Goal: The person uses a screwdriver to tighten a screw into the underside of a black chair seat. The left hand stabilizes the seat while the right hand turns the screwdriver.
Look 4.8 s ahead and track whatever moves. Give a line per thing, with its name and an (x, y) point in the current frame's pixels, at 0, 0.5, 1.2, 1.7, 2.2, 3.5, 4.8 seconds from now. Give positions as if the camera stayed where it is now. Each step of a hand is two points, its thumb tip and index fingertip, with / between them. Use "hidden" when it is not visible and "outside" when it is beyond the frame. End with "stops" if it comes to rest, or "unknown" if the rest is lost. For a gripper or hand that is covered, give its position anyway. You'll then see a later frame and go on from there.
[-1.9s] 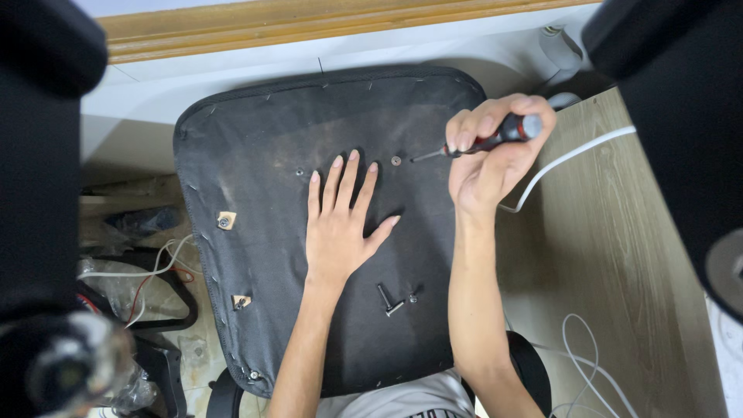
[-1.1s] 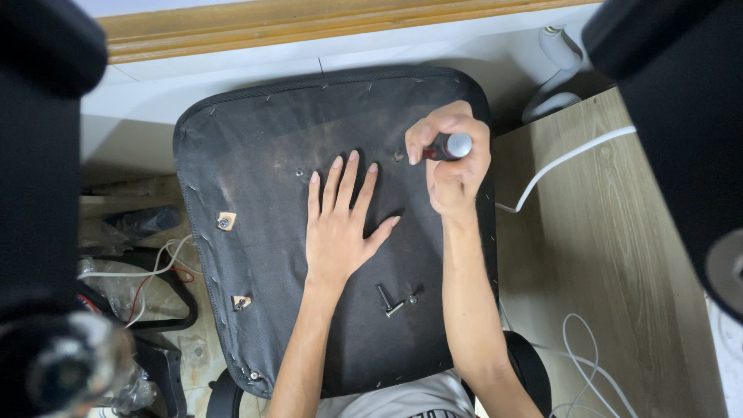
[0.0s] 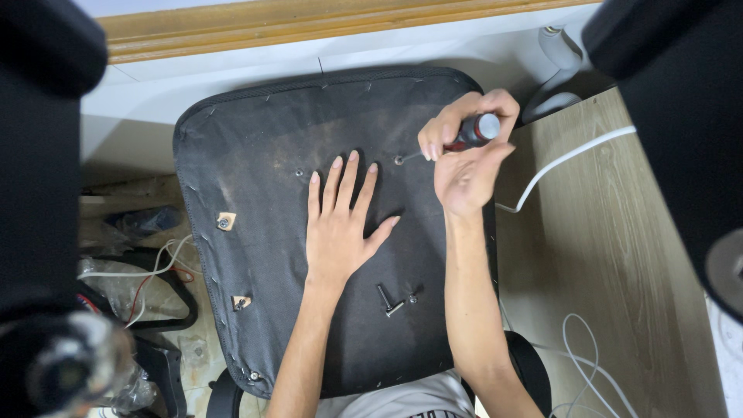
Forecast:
black and red screwdriver: (462, 137) (460, 143) (467, 143) (466, 144) (467, 144) (470, 140) (474, 154)
left hand: (398, 216)/(372, 166) (399, 218)/(373, 166) (399, 217)/(373, 166) (400, 217)/(374, 166) (399, 217)/(374, 166) (397, 217)/(372, 166) (398, 199)/(379, 160)
right hand: (500, 149)/(476, 112) (508, 153)/(466, 128) (524, 147)/(478, 129) (523, 153)/(475, 121) (526, 148)/(479, 130) (533, 135)/(482, 130) (533, 160)/(496, 146)

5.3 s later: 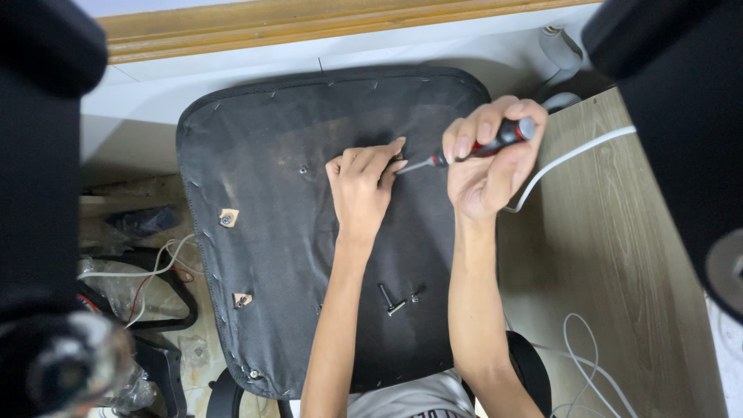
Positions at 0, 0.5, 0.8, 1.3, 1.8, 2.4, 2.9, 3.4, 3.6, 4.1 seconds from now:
black and red screwdriver: (483, 143) (452, 143) (451, 142) (454, 136) (461, 137) (471, 136) (470, 140) (469, 139) (478, 139) (478, 137)
left hand: (402, 161)/(401, 142) (393, 160)/(393, 143) (394, 160)/(395, 145) (395, 160)/(393, 144) (395, 161)/(394, 148) (393, 167)/(395, 150) (393, 168)/(394, 151) stops
right hand: (523, 155)/(511, 116) (467, 168)/(462, 121) (465, 168)/(457, 120) (497, 147)/(464, 111) (516, 137)/(467, 118) (528, 141)/(488, 119) (533, 131)/(477, 131) (519, 148)/(485, 123) (542, 132)/(489, 128) (540, 132)/(487, 124)

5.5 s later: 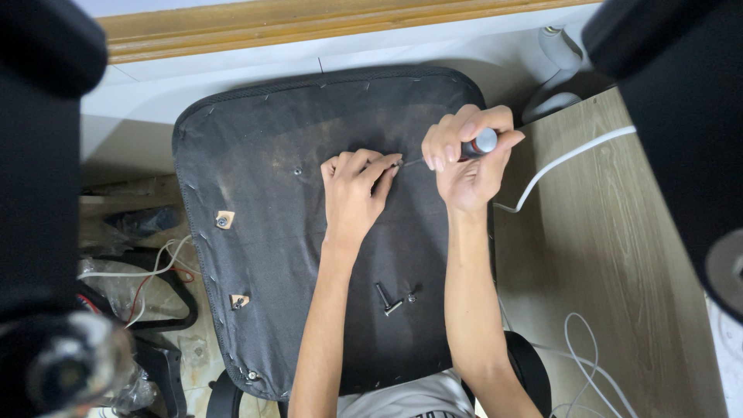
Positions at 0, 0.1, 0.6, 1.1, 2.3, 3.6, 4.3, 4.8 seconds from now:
black and red screwdriver: (464, 149) (467, 150) (480, 158) (477, 165) (467, 167) (470, 166) (449, 150) (465, 147)
right hand: (521, 141)/(468, 135) (526, 145)/(474, 134) (540, 160)/(492, 152) (525, 173)/(483, 162) (503, 177)/(480, 152) (513, 182)/(492, 147) (493, 160)/(451, 137) (516, 152)/(472, 132)

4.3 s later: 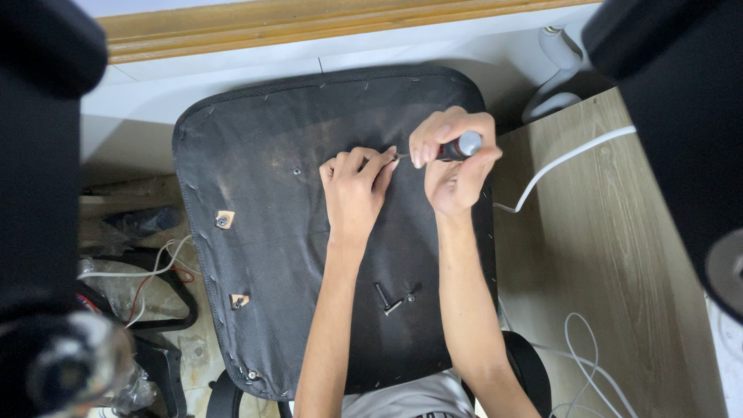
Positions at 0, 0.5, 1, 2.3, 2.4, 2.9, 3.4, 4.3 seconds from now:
black and red screwdriver: (448, 150) (465, 146) (463, 147) (459, 147) (462, 150) (450, 151) (458, 148) (470, 149)
right hand: (493, 160)/(450, 137) (516, 152)/(472, 132) (517, 150)/(468, 138) (504, 156)/(464, 132) (517, 143)/(465, 137) (494, 161)/(456, 133) (507, 155)/(463, 137) (529, 153)/(481, 133)

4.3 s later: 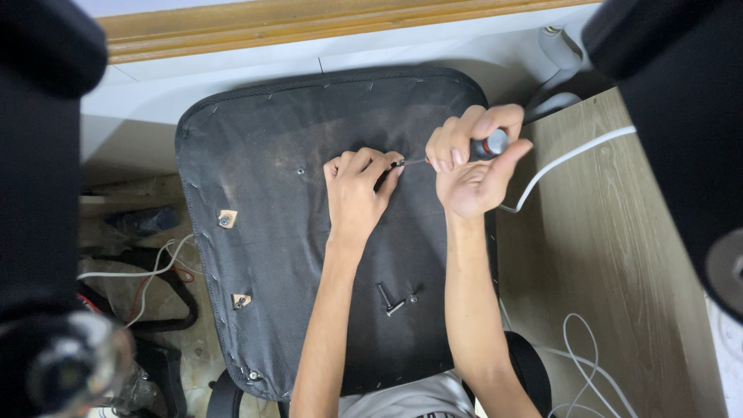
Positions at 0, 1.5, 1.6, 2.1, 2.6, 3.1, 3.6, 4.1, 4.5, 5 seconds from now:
black and red screwdriver: (471, 149) (466, 150) (468, 152) (451, 147) (453, 158) (463, 150) (467, 154) (471, 144) (469, 151) (479, 155)
left hand: (400, 168)/(398, 159) (395, 166)/(402, 154) (395, 164)/(400, 153) (394, 165)/(396, 154) (388, 167)/(400, 154) (391, 163)/(399, 144) (390, 164)/(398, 148) stops
right hand: (530, 152)/(482, 133) (513, 163)/(472, 141) (510, 164)/(471, 141) (482, 167)/(452, 132) (510, 150)/(452, 145) (517, 158)/(472, 137) (531, 153)/(474, 140) (529, 147)/(483, 133) (528, 144)/(474, 139) (545, 157)/(490, 143)

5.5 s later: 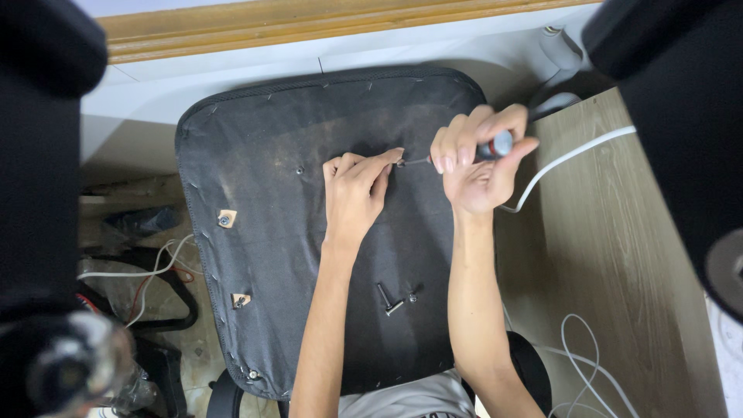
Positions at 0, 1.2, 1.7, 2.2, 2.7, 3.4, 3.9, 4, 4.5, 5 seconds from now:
black and red screwdriver: (476, 150) (482, 163) (488, 164) (467, 164) (463, 155) (468, 164) (457, 155) (464, 152) (455, 159) (475, 149)
right hand: (539, 145)/(485, 142) (547, 166)/(492, 163) (550, 168)/(496, 165) (512, 182)/(478, 148) (515, 166)/(466, 143) (512, 182)/(475, 150) (501, 166)/(460, 144) (519, 149)/(463, 143) (506, 161)/(461, 150) (530, 157)/(480, 140)

